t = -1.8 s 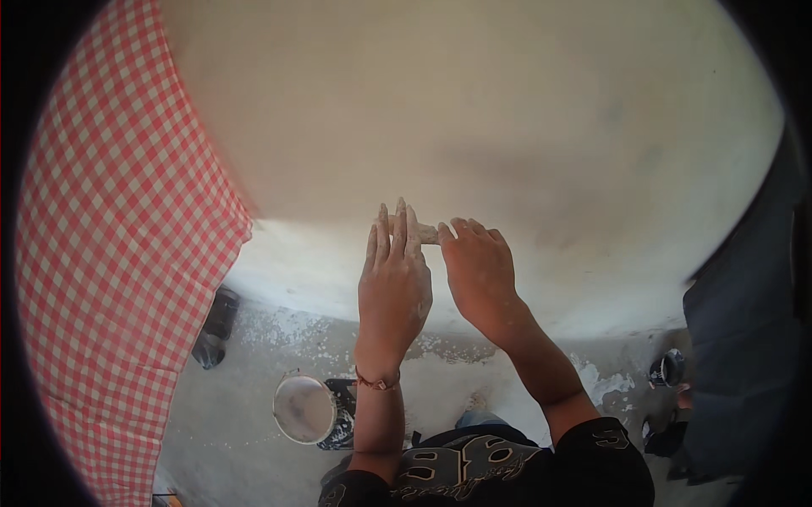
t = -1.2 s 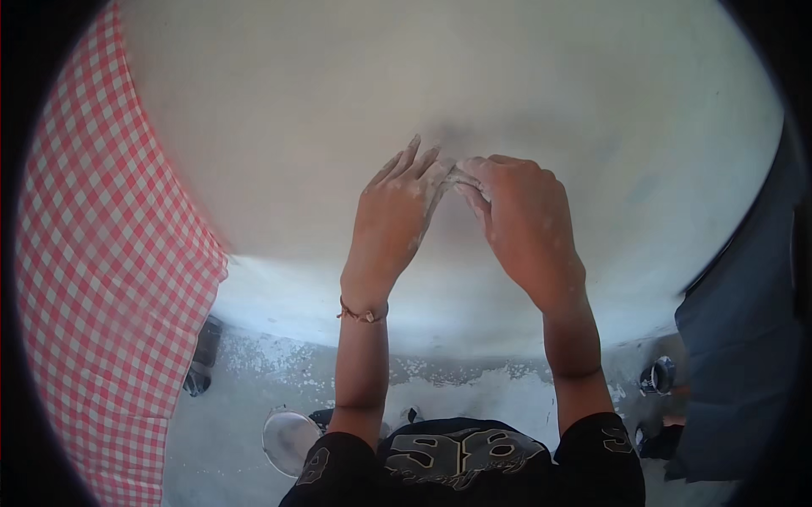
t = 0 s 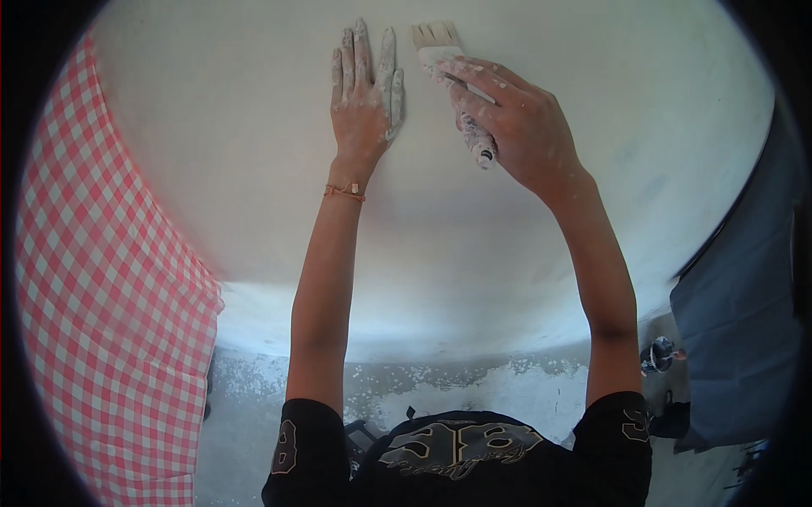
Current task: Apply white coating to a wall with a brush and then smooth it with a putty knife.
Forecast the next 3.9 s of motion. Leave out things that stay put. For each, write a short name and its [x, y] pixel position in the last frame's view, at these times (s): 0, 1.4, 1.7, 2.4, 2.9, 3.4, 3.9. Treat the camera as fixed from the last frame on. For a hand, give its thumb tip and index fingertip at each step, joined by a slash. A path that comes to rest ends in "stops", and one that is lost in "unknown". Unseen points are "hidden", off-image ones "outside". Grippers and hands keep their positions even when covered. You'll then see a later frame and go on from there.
white-handled paintbrush: [453, 86] [476, 83] [474, 120] [522, 74] [496, 122] [510, 207] [572, 134]
left hand: [397, 70]/[392, 29] [396, 71]/[386, 32] [402, 74]/[390, 34] [401, 76]/[390, 36] [393, 73]/[386, 34] [406, 77]/[401, 38] [435, 87]/[436, 48]
right hand: [471, 103]/[451, 79] [495, 102]/[473, 77] [494, 143]/[468, 119] [527, 89]/[502, 65] [515, 148]/[496, 122] [520, 222]/[501, 206] [576, 157]/[564, 132]

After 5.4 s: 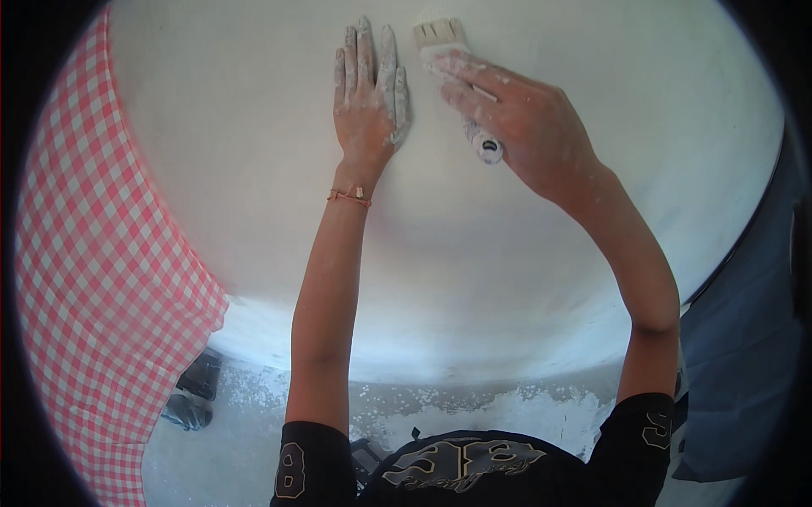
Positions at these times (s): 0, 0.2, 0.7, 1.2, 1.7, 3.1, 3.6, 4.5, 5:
white-handled paintbrush: [457, 84] [456, 116] outside [349, 60] [330, 13] [311, 37] [319, 80] [287, 93] [260, 32]
left hand: [398, 69]/[390, 28] [403, 68]/[393, 26] [398, 52]/[387, 10] [320, 51]/[305, 15] [305, 55]/[291, 20] [296, 72]/[285, 37] [298, 71]/[288, 36] [272, 66]/[257, 33] [251, 61]/[237, 30]
right hand: [474, 105]/[456, 86] [472, 141]/[452, 127] [469, 10]/outside [365, 76]/[347, 67] [328, 25]/[322, 14] [335, 44]/[309, 41] [311, 93]/[312, 81] [291, 94]/[288, 87] [276, 40]/[257, 33]

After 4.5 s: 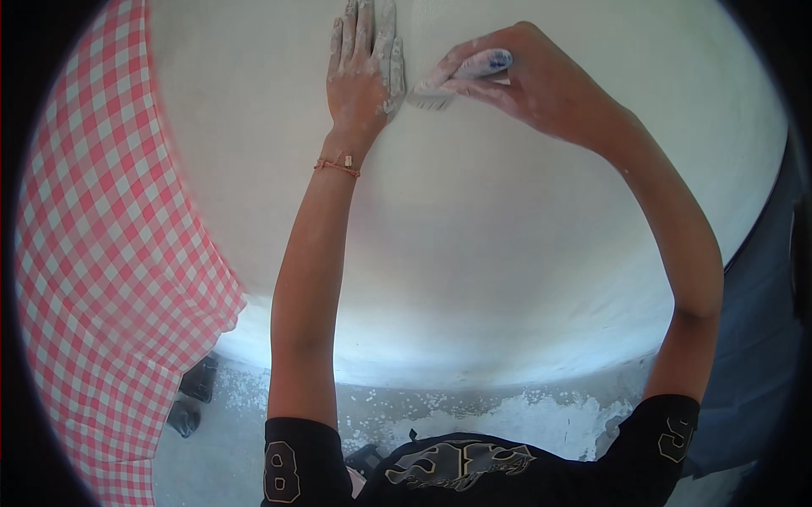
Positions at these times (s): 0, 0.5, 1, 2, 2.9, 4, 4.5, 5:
white-handled paintbrush: [457, 79] [436, 2] [409, 90] [380, 105] [331, 49] [318, 92] [324, 18] [325, 65]
left hand: [403, 42]/[400, 1] [375, 27]/outside [354, 46]/[351, 4] unknown
right hand: [463, 82]/[458, 73] [454, 19]/[430, 1] [406, 99]/[407, 95] [392, 116]/[372, 106] [347, 56]/[317, 42] [330, 101]/[301, 90] [340, 29]/[312, 16] [318, 80]/[318, 72]

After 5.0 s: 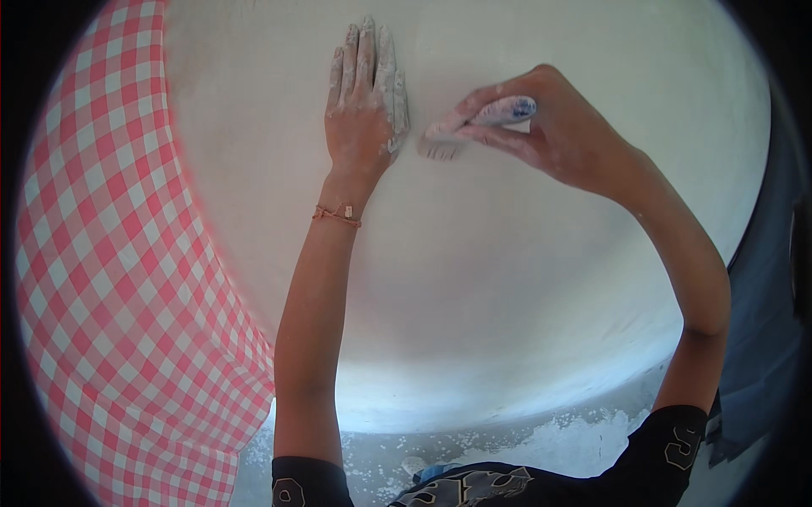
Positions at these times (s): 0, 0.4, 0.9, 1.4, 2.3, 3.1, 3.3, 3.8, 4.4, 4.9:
white-handled paintbrush: [472, 123] [465, 69] [448, 133] outside [462, 20] outside [453, 1] outside [425, 43] [406, 131]
left hand: [396, 79]/[385, 32] [392, 83]/[387, 42] [373, 91]/[366, 45] [377, 36]/outside [373, 41]/outside [375, 31]/outside [375, 14]/outside unknown
right hand: [467, 138]/[460, 128] [476, 93]/[463, 75] [445, 152]/[444, 142] [451, 6]/outside [470, 28]/[451, 12] outside [451, 6]/[442, 1] outside [422, 47]/[424, 42] [437, 152]/[405, 135]

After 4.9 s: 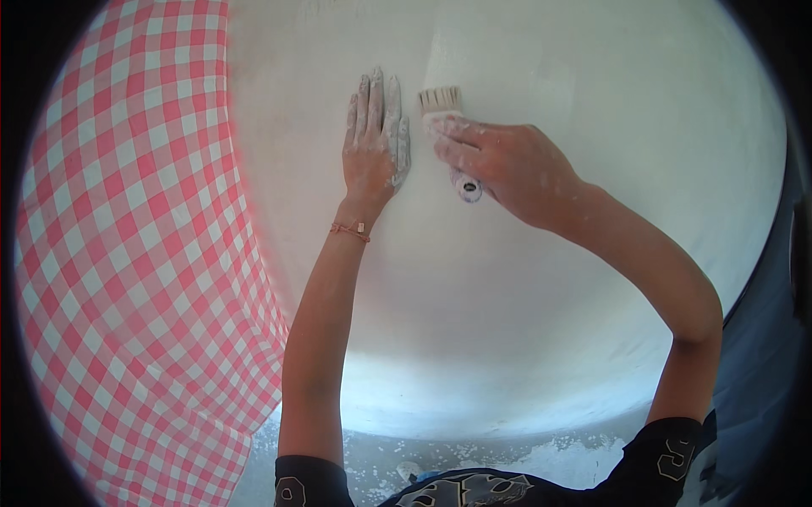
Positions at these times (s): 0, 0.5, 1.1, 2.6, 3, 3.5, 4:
white-handled paintbrush: [452, 139] [440, 175] [448, 75] [402, 140] [398, 106] [390, 143] [412, 162]
left hand: [401, 121]/[394, 81] [397, 147]/[392, 108] [381, 87]/[373, 49] [361, 92]/[354, 57] [362, 98]/[354, 65] [356, 101]/[346, 66] [352, 139]/[345, 107]
right hand: [475, 158]/[451, 142] [436, 184]/[445, 181] [463, 94]/[446, 77] [418, 151]/[399, 140] [398, 111]/[397, 110] [405, 154]/[391, 148] [411, 160]/[405, 156]

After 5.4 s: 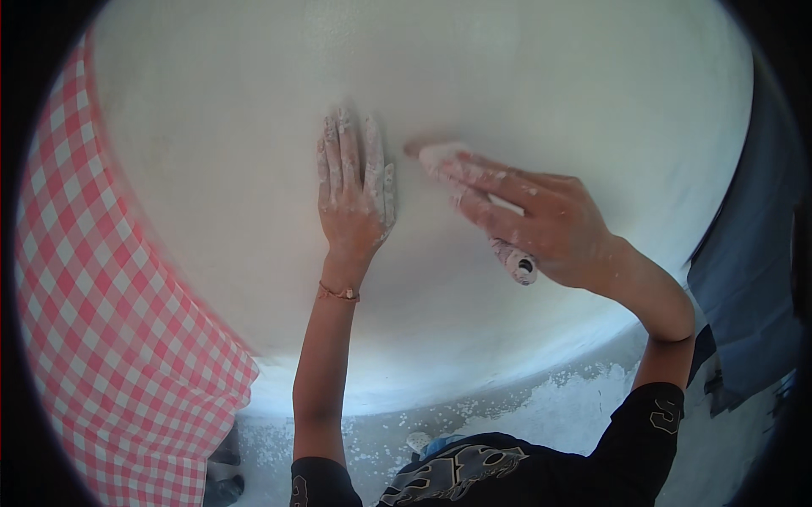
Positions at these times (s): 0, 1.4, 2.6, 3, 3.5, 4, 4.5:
white-handled paintbrush: [472, 200] [560, 224] [615, 77] [604, 199] [553, 185] [551, 56] [478, 111]
right hand: [483, 228]/[454, 206] [578, 237]/[553, 224] [628, 103]/[614, 80] [609, 211]/[594, 201] [569, 211]/[555, 197] [546, 63]/[521, 35] [488, 144]/[470, 126]

